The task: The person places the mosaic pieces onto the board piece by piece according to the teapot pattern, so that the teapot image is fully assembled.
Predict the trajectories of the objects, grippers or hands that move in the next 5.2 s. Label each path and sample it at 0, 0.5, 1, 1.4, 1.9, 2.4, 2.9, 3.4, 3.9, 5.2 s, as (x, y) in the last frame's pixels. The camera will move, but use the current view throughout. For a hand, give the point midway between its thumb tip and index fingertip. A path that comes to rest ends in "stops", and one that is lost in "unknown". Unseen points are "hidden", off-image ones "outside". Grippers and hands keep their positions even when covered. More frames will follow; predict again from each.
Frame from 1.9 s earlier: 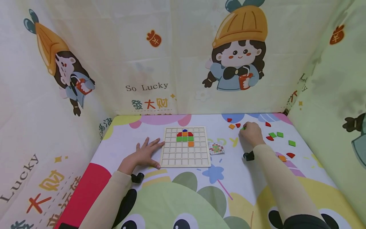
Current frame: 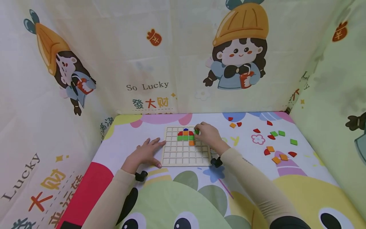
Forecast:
green square mosaic piece: (197, 132) (186, 139) (186, 142) stops
orange square mosaic piece: (233, 125) (233, 125) (233, 125) (233, 125) (233, 125) (233, 125) (233, 125) (233, 125) (232, 125) (224, 128)
right hand: (195, 134) (185, 141) (184, 143) (183, 144) (185, 145) (197, 136) (224, 127) (233, 124) (234, 125) (224, 129)

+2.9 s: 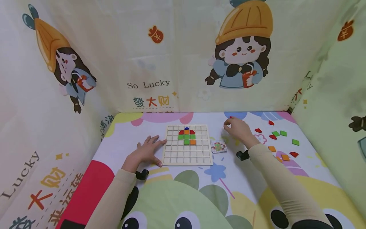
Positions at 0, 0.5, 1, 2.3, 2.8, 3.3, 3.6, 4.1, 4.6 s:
orange square mosaic piece: (235, 125) (234, 125) (234, 124) (226, 128) (219, 127) (212, 129) (207, 129) (193, 134) (181, 139)
right hand: (225, 127) (235, 123) (236, 124) (226, 128) (219, 128) (212, 130) (206, 131) (192, 135) (180, 140)

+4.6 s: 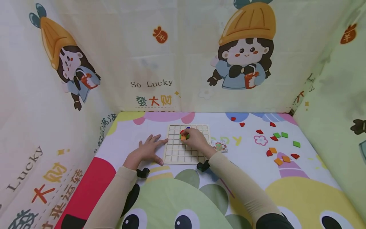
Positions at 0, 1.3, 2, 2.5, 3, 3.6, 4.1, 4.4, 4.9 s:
right hand: (182, 139) (181, 141) (194, 137) (216, 133) (242, 132) (266, 135) (276, 138) stops

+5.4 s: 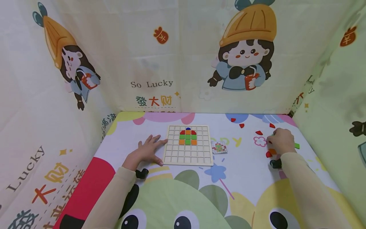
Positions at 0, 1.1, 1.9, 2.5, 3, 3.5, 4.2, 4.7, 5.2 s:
green square mosaic piece: hidden (253, 129) (230, 129) (216, 134) (201, 141) (196, 144) (195, 146) stops
right hand: (272, 139) (251, 131) (229, 130) (214, 136) (198, 143) (193, 146) (192, 149) (195, 152) (199, 151)

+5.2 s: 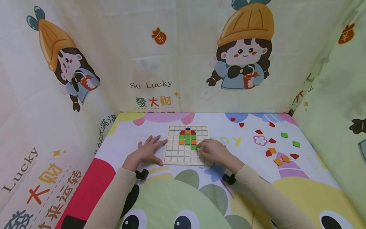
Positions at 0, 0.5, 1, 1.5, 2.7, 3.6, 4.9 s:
orange square mosaic piece: (272, 150) (272, 150) (272, 150) (272, 150) (270, 149) (264, 145) (232, 141)
right hand: (198, 151) (210, 151) (223, 152) (242, 151) (271, 151) (263, 149) (231, 144)

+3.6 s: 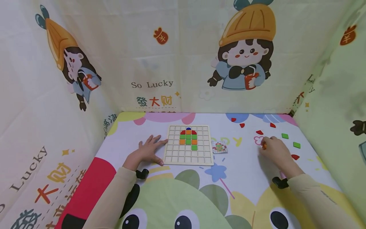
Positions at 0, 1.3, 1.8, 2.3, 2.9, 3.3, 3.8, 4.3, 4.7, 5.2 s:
orange square mosaic piece: (264, 146) (233, 141) (221, 140) (211, 142) (198, 142) (192, 144) (188, 146) stops
right hand: (264, 149) (232, 144) (220, 144) (209, 146) (196, 146) (189, 145) (186, 149) (186, 152) (187, 152) (196, 154)

